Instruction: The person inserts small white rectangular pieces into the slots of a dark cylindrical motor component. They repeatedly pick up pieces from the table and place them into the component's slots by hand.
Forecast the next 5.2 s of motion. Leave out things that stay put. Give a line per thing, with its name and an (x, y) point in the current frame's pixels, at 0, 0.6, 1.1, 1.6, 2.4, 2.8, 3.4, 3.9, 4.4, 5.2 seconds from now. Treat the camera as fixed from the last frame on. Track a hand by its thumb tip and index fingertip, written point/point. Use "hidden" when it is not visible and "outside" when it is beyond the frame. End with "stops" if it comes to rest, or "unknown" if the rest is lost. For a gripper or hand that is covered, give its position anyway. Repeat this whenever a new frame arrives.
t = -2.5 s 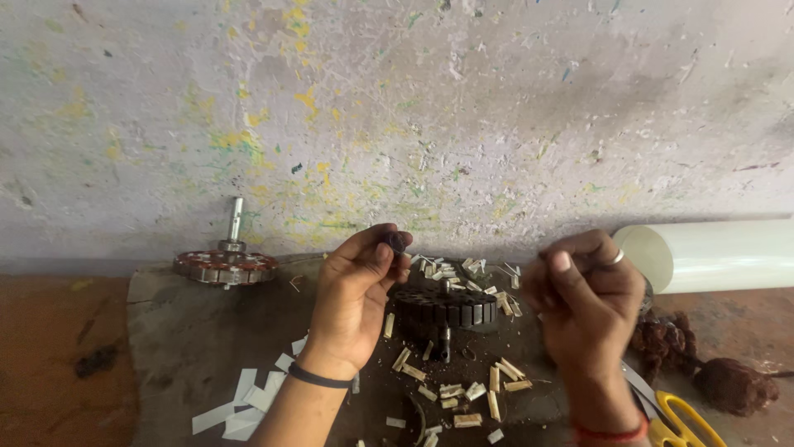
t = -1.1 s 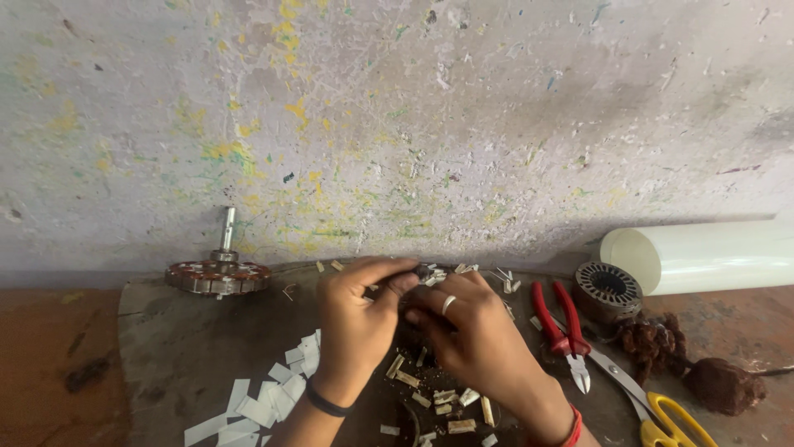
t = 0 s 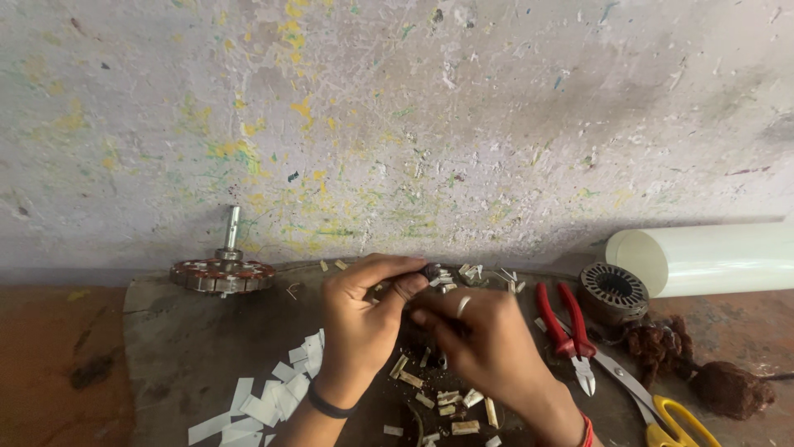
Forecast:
small dark ball of wound wire: (429, 272) (426, 270) (416, 266) (432, 277) (432, 297) (448, 375) (420, 403) (394, 429) (411, 273) (424, 265)
left hand: (421, 278)/(421, 262) (418, 277)/(419, 259) (405, 272)/(412, 260) (422, 279)/(431, 257) (414, 295)/(430, 280) (435, 373)/(452, 362) (397, 445)/(411, 435) (387, 425)/(400, 409) (394, 279)/(401, 258) (421, 273)/(418, 252)
right hand: (426, 320)/(424, 310) (422, 329)/(418, 314) (464, 274)/(464, 265) (471, 269)/(467, 277) (471, 328)/(469, 322) (472, 357)/(462, 339) (434, 320)/(437, 298) (468, 286)/(469, 282) (467, 388)/(469, 384) (429, 312)/(429, 300)

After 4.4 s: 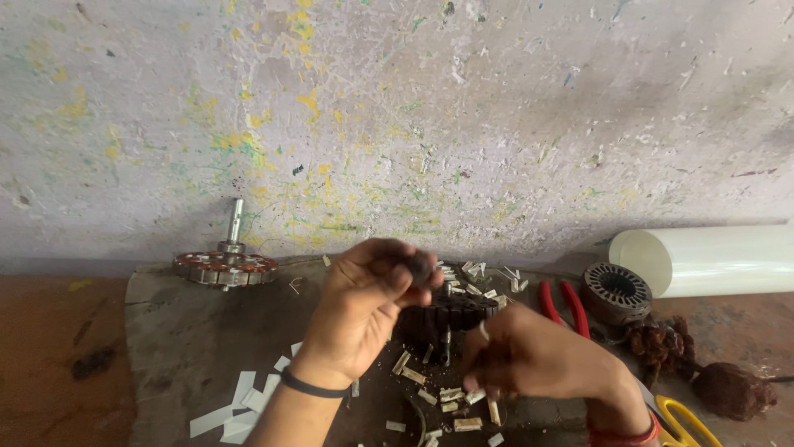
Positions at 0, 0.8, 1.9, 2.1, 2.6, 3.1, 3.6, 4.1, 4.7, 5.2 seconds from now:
small dark ball of wound wire: (418, 269) (430, 261) (461, 297) (442, 277) (433, 274) (460, 322) (468, 316) (447, 349) (463, 313) (455, 310)
left hand: (402, 275)/(408, 254) (427, 269)/(424, 248) (454, 299)/(457, 281) (436, 280)/(435, 261) (431, 277)/(430, 259) (453, 327)/(466, 297) (460, 323)/(471, 303) (432, 349)/(453, 342) (456, 317)/(466, 299) (444, 313)/(457, 293)
right hand: (472, 385)/(473, 381) (434, 308)/(435, 296) (484, 279)/(483, 270) (445, 323)/(442, 317) (434, 328)/(437, 312) (474, 308)/(477, 292) (480, 326)/(475, 303) (472, 354)/(468, 327) (484, 291)/(481, 279) (466, 348)/(471, 334)

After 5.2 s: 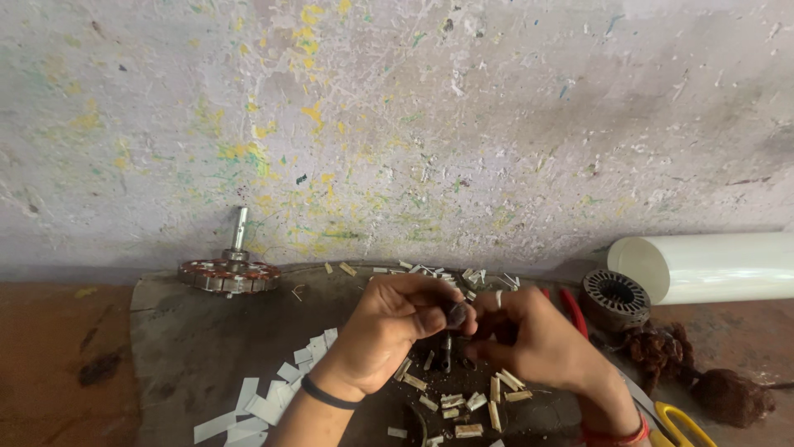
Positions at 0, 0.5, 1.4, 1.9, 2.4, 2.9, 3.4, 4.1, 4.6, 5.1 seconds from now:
small dark ball of wound wire: (455, 315) (462, 329) (429, 280) (450, 303) (427, 278) hidden hidden hidden hidden (439, 349)
left hand: (444, 318)/(457, 299) (456, 333)/(468, 318) (416, 289)/(429, 268) (438, 307)/(447, 292) (420, 282)/(424, 269) (428, 364)/(443, 364) outside/(428, 444) outside outside (416, 351)/(445, 334)
right hand: (466, 353)/(471, 340) (478, 366)/(479, 355) (499, 273)/(496, 270) (503, 265)/(492, 280) (463, 395)/(468, 404) (521, 321)/(492, 317) (447, 389)/(469, 407) (453, 377)/(454, 382) (447, 319)/(475, 346) (489, 274)/(478, 313)

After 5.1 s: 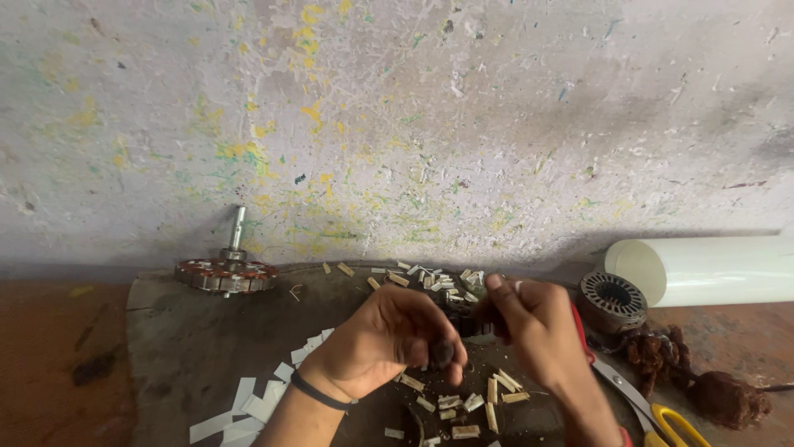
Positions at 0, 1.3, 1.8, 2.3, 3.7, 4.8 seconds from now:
small dark ball of wound wire: (442, 353) (449, 317) (446, 313) (442, 307) (411, 275) (447, 310)
left hand: (418, 355)/(447, 338) (450, 319)/(459, 299) (437, 314)/(448, 299) (434, 307)/(444, 296) (407, 302)/(416, 285) (436, 309)/(447, 301)
right hand: (491, 277)/(479, 316) (504, 277)/(488, 322) (505, 279)/(499, 331) (453, 366)/(448, 385) (608, 253)/(600, 281) (477, 392)/(486, 381)

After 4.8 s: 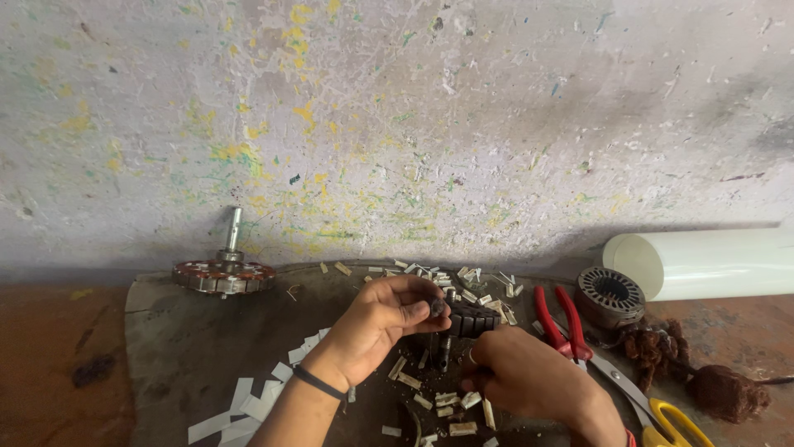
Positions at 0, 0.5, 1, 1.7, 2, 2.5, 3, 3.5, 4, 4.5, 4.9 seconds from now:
small dark ball of wound wire: (437, 308) (433, 299) (429, 294) (427, 291) (422, 294) (424, 298) (409, 281) (405, 280) (409, 280) stops
left hand: (426, 307)/(437, 298) (420, 298)/(433, 285) (421, 292)/(434, 282) (419, 291)/(430, 285) (413, 291)/(425, 285) (415, 291)/(424, 291) (401, 285)/(414, 282) (399, 282)/(407, 282) (405, 280)/(415, 281) stops
right hand: (468, 389)/(478, 378) (439, 412)/(428, 415) (479, 310)/(478, 337) (536, 333)/(553, 352) (458, 428)/(453, 430) (560, 306)/(551, 312) (484, 331)/(498, 360) (422, 359)/(464, 380) (458, 357)/(457, 348) (526, 269)/(510, 286) (480, 412)/(484, 434)

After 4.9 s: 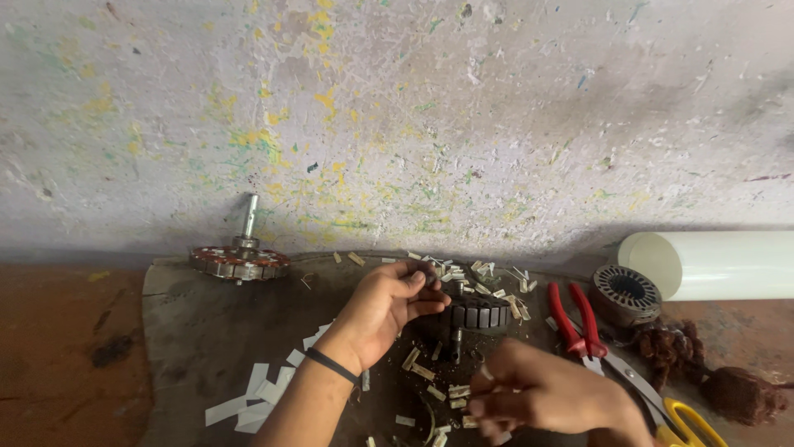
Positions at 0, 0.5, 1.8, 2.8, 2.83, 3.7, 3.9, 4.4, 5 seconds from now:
small dark ball of wound wire: (426, 274) (431, 266) (477, 295) (460, 278) (455, 271) (462, 283) (443, 267) (465, 295) (461, 280)
left hand: (422, 275)/(430, 276) (428, 269)/(430, 258) (468, 300)/(469, 278) (455, 282)/(454, 265) (450, 279)/(449, 262) (453, 288)/(452, 269) (433, 271)/(435, 254) (453, 298)/(455, 281) (453, 289)/(463, 264)
right hand: (492, 404)/(497, 426) (675, 224)/(649, 238) (482, 269)/(484, 264) (468, 280)/(462, 271) (464, 290)/(458, 280) (471, 271)/(463, 265) (463, 305)/(452, 294) (480, 292)/(471, 287) (471, 305)/(468, 290)

